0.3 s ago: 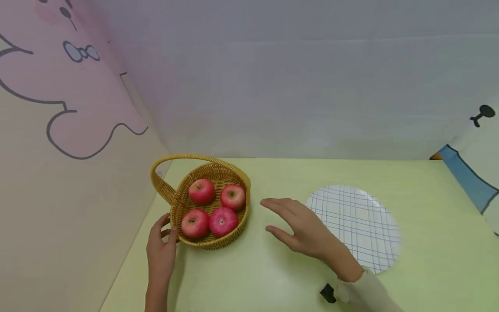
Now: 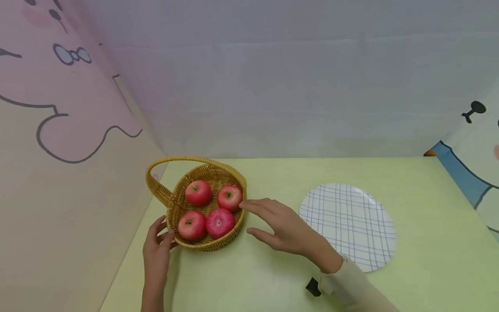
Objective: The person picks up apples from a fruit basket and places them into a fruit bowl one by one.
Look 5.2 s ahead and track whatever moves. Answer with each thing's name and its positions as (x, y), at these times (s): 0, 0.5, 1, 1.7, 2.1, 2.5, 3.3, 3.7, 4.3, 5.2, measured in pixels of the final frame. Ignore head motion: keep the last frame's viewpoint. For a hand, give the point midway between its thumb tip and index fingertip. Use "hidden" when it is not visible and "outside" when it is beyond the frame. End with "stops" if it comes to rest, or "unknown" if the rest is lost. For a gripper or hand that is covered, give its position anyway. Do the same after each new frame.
red apple: (192, 226) (192, 226) (192, 226) (192, 226) (192, 226) (192, 226) (192, 226) (192, 226) (188, 218) (217, 224)
right hand: (243, 221) (232, 222) (220, 224) (201, 217) (197, 221) (193, 224) (188, 225) (190, 225) (187, 218) (216, 224)

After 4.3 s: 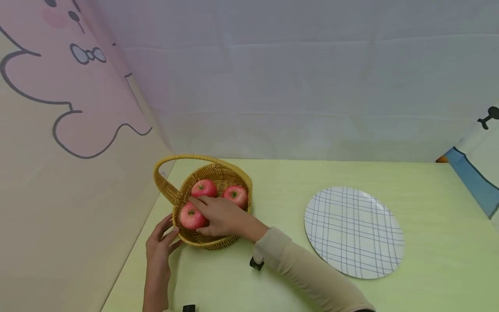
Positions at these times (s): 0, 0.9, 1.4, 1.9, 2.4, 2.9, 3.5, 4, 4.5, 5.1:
red apple: (193, 216) (221, 222) (244, 226) (278, 224) (309, 215) (333, 207) (351, 203) (360, 204) stops
right hand: (192, 215) (221, 222) (242, 227) (277, 226) (309, 219) (332, 208) (351, 205) (360, 204) stops

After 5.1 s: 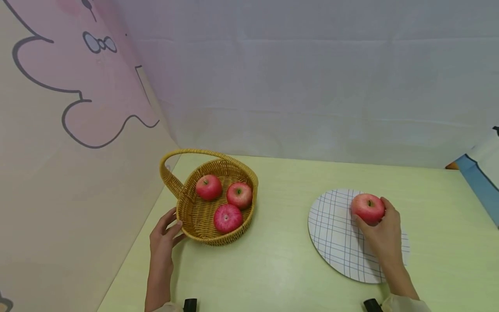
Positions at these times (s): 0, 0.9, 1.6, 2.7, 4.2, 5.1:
right hand: (369, 208) (377, 201) (362, 205) (311, 212) (260, 212) (234, 214)

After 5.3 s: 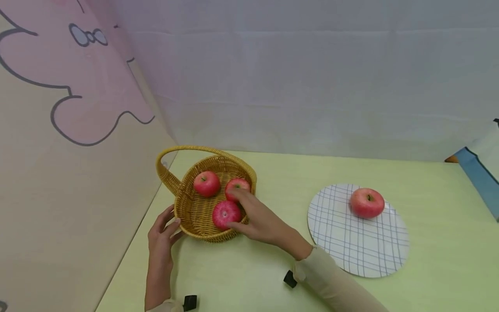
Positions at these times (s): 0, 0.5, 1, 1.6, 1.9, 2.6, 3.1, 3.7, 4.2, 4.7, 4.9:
right hand: (226, 210) (210, 199) (205, 187) (201, 179) (200, 179) (202, 179) (202, 187) (200, 181) (199, 178) (202, 184) (205, 189)

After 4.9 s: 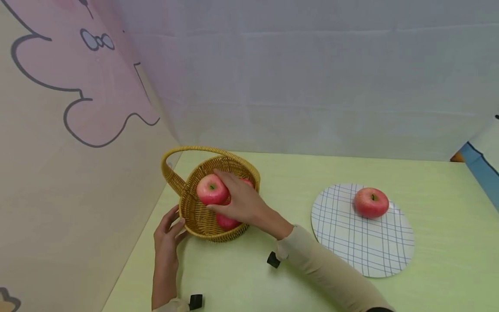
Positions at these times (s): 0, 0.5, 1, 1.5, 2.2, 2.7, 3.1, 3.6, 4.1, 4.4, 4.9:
red apple: (213, 190) (223, 199) (236, 205) (254, 211) (279, 205) (294, 199) (306, 197) (324, 196) (332, 198) (333, 200) (336, 203)
right hand: (209, 188) (219, 198) (233, 206) (251, 212) (276, 205) (291, 200) (304, 196) (323, 195) (331, 196) (333, 198) (336, 199)

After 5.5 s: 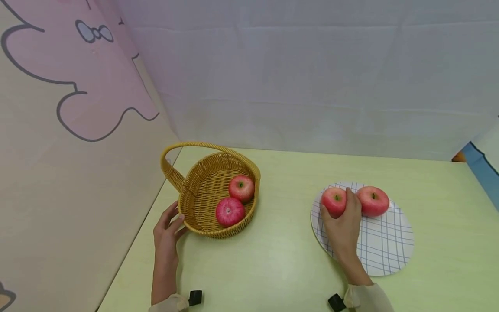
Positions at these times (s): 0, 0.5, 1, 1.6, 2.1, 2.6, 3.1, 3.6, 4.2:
right hand: (334, 198) (334, 199) (334, 200) (336, 197) (323, 198) (306, 201) (284, 206) (266, 208) (245, 214)

